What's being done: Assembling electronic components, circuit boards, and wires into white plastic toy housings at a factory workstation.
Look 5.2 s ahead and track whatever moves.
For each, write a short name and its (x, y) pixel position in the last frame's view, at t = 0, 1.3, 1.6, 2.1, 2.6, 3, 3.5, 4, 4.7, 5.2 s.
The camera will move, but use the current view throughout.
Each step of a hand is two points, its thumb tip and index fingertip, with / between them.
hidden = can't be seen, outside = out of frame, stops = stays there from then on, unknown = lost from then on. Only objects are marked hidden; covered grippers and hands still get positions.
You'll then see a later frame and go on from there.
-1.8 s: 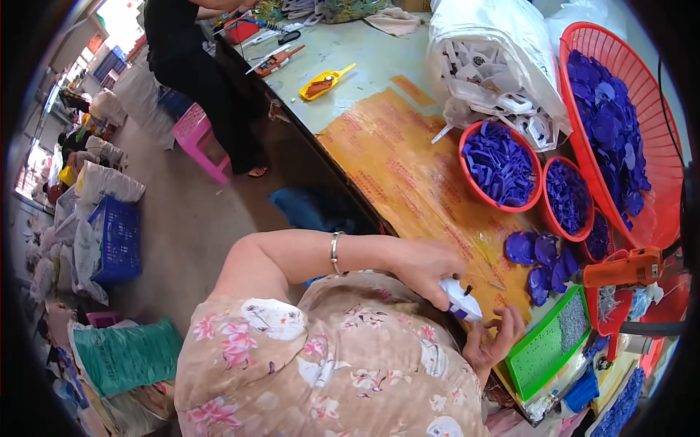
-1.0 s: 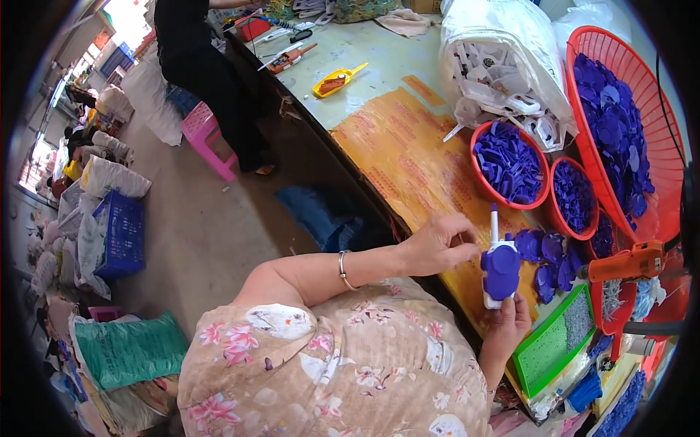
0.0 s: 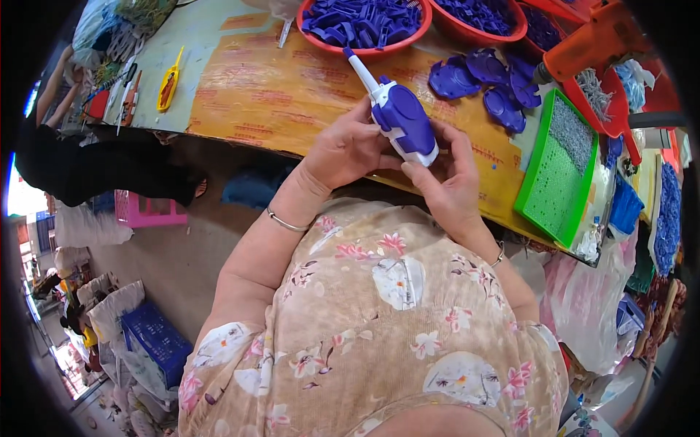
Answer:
white and purple toy walkie-talkie: (404, 122) (409, 131) (404, 135) (406, 136) (407, 139) (444, 110) stops
white back housing with battery compartment: hidden hidden hidden hidden hidden hidden hidden outside (363, 108) (413, 123)
white front housing with speaker: hidden hidden hidden hidden hidden hidden hidden hidden (290, 71) (346, 102)
white front housing with speaker: hidden hidden hidden hidden hidden hidden hidden outside (320, 123) (360, 143)
left hand: (376, 118)/(397, 91) (382, 123)/(387, 92) (374, 115)/(383, 94) (385, 129)/(378, 97) (386, 144)/(383, 108) (298, 59)/(282, 43) outside outside (347, 154)/(341, 122) (359, 168)/(361, 159)
right hand: (409, 166)/(431, 122) (437, 162)/(421, 136) (447, 142)/(412, 137) (448, 141)/(421, 139) (446, 147)/(427, 140) (482, 147)/(500, 124) (461, 164)/(467, 147) (460, 166)/(462, 157) (452, 161)/(457, 135) (421, 137)/(432, 102)

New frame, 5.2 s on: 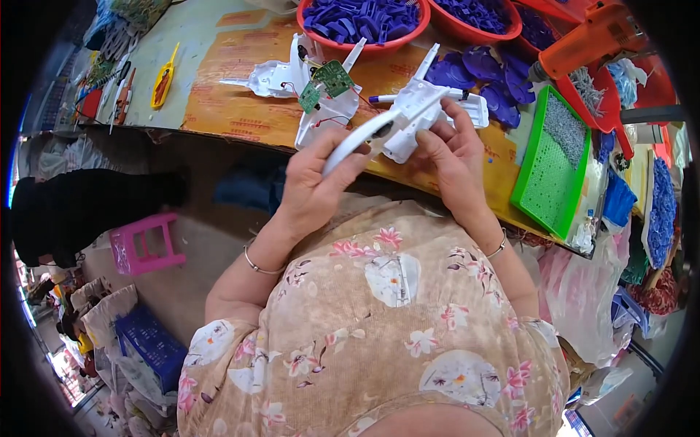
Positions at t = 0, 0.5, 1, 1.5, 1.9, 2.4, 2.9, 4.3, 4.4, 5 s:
white back housing with battery compartment: (413, 118) (467, 109) (487, 125) (482, 132) (472, 136) (473, 139) (472, 145) (427, 152) (425, 153) (420, 157)
green circuit board with wires: (334, 78) (369, 85) (399, 102) (396, 110) (390, 115) (379, 129) (373, 132) (381, 120) stops
white front housing with speaker: (363, 135) (222, 89) (210, 35) (221, 9) (256, 48) stops
white back housing with battery compartment: hidden hidden (303, 113) (287, 65) stops
left hand: (361, 162)/(363, 152) (190, 104)/(209, 114) (187, 43)/(202, 41) (209, 14)/(218, 15) (339, 103)/(326, 69) (363, 159)/(384, 102) (372, 154)/(372, 115) (366, 127)/(372, 124) stops
right hand: (422, 132)/(431, 98) (480, 128)/(489, 98) (500, 145)/(507, 117) (498, 153)/(504, 124) (490, 154)/(493, 126) (482, 164)/(495, 130) (470, 184)/(495, 142) (452, 177)/(458, 164) (446, 181)/(446, 173) (440, 183)/(431, 177)

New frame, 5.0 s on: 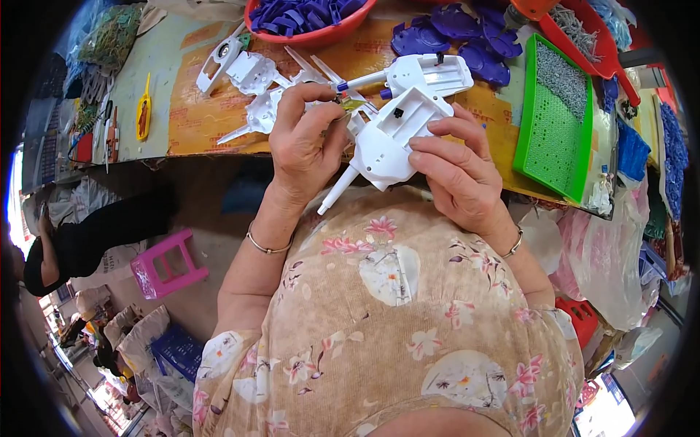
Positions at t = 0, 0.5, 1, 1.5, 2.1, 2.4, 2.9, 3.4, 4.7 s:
white back housing with battery compartment: (399, 138) (437, 135) (453, 110) (444, 95) (318, 42) (322, 46) (330, 44) (330, 45) (323, 40)
green circuit board with wires: (352, 105) (344, 105) (344, 112) (334, 102) (277, 96) (288, 100) (297, 105) (298, 107) (306, 112)
left hand: (337, 117)/(339, 111) (333, 118)/(330, 114) (339, 135)/(341, 132) (321, 120)/(315, 116) (266, 105)/(266, 106) (274, 112)/(273, 105) (291, 120)/(283, 94) (296, 122)/(285, 91) (308, 124)/(292, 98)
right hand: (428, 161)/(414, 158) (446, 154)/(454, 139) (454, 140)/(468, 100) (449, 126)/(456, 83) (346, 46)/(336, 30) (348, 50)/(338, 34) (353, 49)/(347, 33) (352, 47)/(347, 34) (356, 60)/(347, 31)

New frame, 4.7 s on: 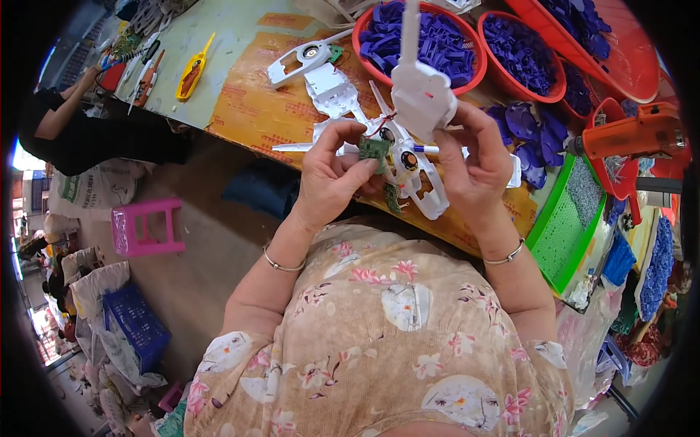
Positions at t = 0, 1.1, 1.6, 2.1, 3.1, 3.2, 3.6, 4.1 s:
white back housing with battery compartment: (423, 98) (377, 150) (383, 155) (384, 160) (420, 107) stops
green circuit board with wires: (374, 153) hidden hidden hidden (372, 166) (371, 168) (369, 173) (366, 161)
left hand: (372, 165)/(365, 133) (378, 151)/(365, 115) (364, 144)/(363, 122) (358, 150)/(361, 137) (377, 147)/(381, 120) (376, 146)/(382, 119) (375, 145)/(378, 116) (359, 135)/(362, 111)
right hand: (443, 130)/(448, 102) (417, 164)/(404, 157) (409, 185)/(410, 169) (412, 178)/(415, 168) (423, 142)/(426, 109) (425, 140)/(427, 107) (428, 136)/(430, 103) (437, 127)/(438, 98)

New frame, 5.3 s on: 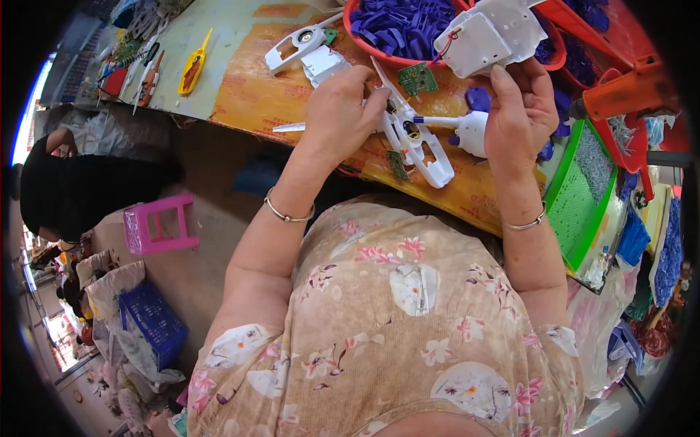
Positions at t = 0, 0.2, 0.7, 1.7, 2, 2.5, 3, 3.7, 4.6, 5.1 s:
white back housing with battery compartment: (490, 35) (487, 39) (476, 37) (476, 40) (472, 43) (499, 43) (501, 60) (499, 143) (444, 146) (448, 142)
green circuit board with wires: (417, 80) (413, 85) (397, 78) (399, 73) (385, 81) (362, 54) (413, 90) (454, 190) (462, 193) (462, 193)
white front housing with speaker: (390, 114) (381, 114) (343, 77) (344, 85) (348, 105) (297, 64) (348, 69) (458, 177) (480, 205) (480, 205)
white front housing with speaker: (423, 150) (407, 154) (394, 120) (410, 106) (337, 61) stops
left hand: (382, 93)/(373, 85) (369, 93)/(365, 87) (323, 77)/(316, 56) (357, 103)/(332, 63) (360, 116)/(337, 69) (306, 88)/(265, 57) (348, 100)/(314, 51) (433, 154)/(427, 119) (422, 138)/(433, 116) (418, 141)/(425, 108)
right hand: (500, 69)/(509, 47) (495, 74)/(504, 49) (485, 72)/(494, 46) (484, 70)/(491, 47) (476, 75)/(487, 52) (503, 79)/(518, 56) (523, 101)/(528, 69) (500, 170)/(513, 144) (480, 169)/(481, 154) (483, 173)/(482, 161)

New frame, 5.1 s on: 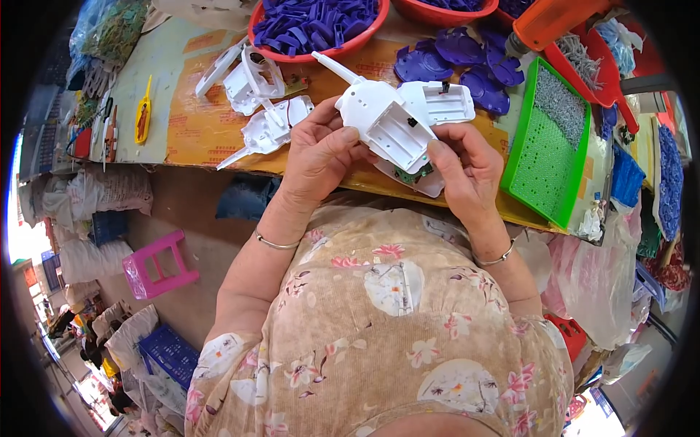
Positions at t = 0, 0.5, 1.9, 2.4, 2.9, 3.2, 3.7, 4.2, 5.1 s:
white back housing with battery compartment: (385, 123) (373, 140) (370, 150) (373, 144) (375, 136) (370, 132) stops
left hand: (351, 131)/(355, 95) (366, 171)/(376, 100) (360, 167)/(378, 114) (359, 165)/(377, 110) (348, 144)/(375, 105) (342, 141)/(369, 102) (351, 145)/(365, 95) (366, 148)/(356, 87) (383, 164)/(375, 90)
right hand: (432, 147)/(429, 134) (427, 150)/(420, 143) (415, 155)/(413, 145) (412, 163)/(409, 151) (415, 161)/(415, 136) (410, 165)/(413, 135) (405, 165)/(412, 137) (405, 159)/(412, 153) (404, 158)/(410, 151)

